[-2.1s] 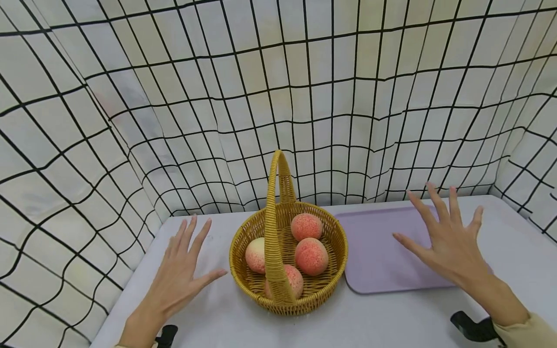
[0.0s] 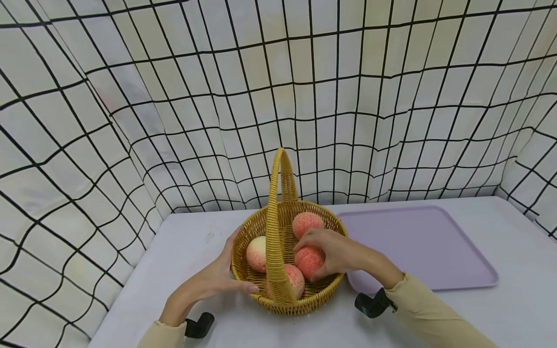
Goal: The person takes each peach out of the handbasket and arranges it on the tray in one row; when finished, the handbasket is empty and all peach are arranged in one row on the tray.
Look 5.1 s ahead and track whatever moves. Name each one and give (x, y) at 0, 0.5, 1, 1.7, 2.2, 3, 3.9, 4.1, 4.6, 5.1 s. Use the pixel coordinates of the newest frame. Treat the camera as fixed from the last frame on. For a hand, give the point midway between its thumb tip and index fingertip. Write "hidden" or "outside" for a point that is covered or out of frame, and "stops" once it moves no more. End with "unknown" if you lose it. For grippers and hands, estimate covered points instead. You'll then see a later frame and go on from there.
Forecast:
red-pink peach: (310, 262) (313, 254) (358, 206) (364, 234) (362, 238) stops
speckled pink and yellow peach: (286, 282) (286, 282) (286, 282) (286, 282) (286, 282) (286, 282) (286, 282) (286, 281) (287, 280) (304, 269)
right hand: (292, 265) (294, 256) (338, 209) (345, 235) (345, 237) (344, 227) (274, 271) (270, 282) (268, 285) (285, 268)

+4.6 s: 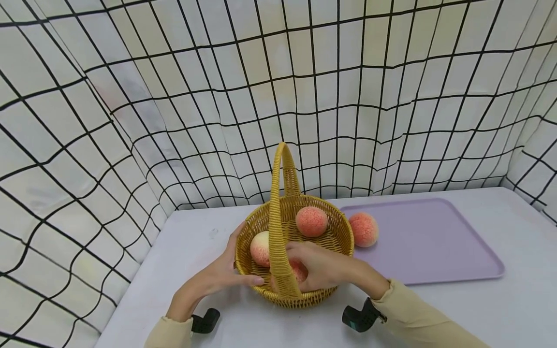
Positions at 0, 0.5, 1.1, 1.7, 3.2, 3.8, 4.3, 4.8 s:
speckled pink and yellow peach: (291, 275) (307, 264) (305, 264) (355, 221) (405, 233) (398, 228) stops
right hand: (271, 280) (289, 264) (288, 266) (336, 224) (384, 232) (377, 226) stops

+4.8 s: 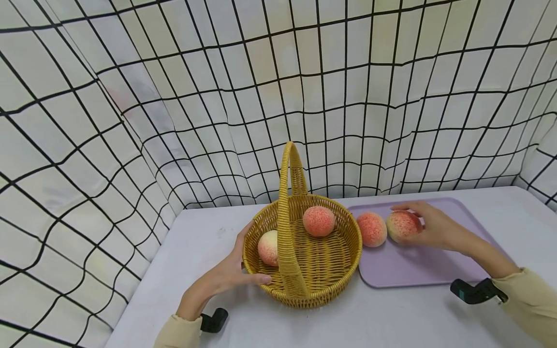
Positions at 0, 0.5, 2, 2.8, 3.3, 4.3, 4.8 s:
coral-pink peach: (319, 220) (319, 220) (314, 225) (313, 238) (309, 244) (324, 232) (414, 204)
right hand: (382, 224) (341, 202) (299, 227) (296, 237) (292, 247) (307, 234) (395, 203)

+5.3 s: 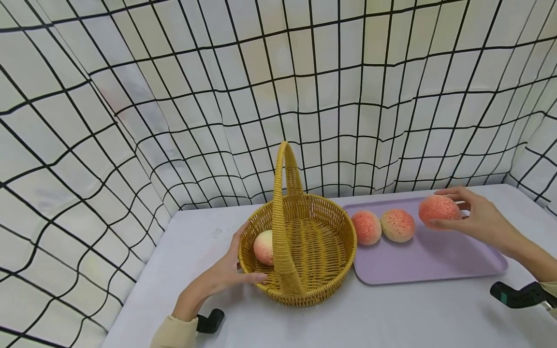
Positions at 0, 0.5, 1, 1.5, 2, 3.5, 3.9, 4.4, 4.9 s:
coral-pink peach: (440, 212) (433, 224) stops
pale cream and pink peach: (266, 247) (266, 247) (266, 247) (266, 247) (266, 247) (266, 251) (266, 254) (274, 257) (329, 221)
right hand: (420, 208) (415, 217) (414, 222) (412, 217) (356, 200) (252, 248) (251, 256) (260, 258) (309, 220)

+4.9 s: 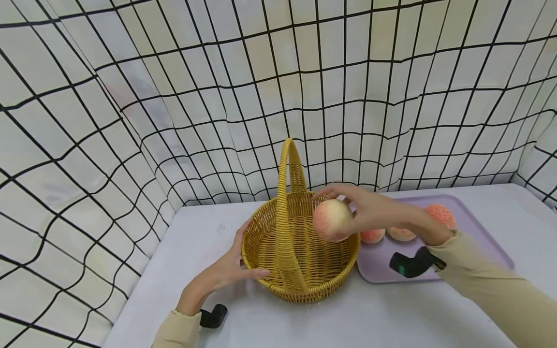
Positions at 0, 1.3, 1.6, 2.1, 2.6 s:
pale cream and pink peach: (332, 219) (486, 204) (485, 207) (476, 228) hidden
right hand: (312, 218) (465, 201) (459, 203) (449, 214) unknown

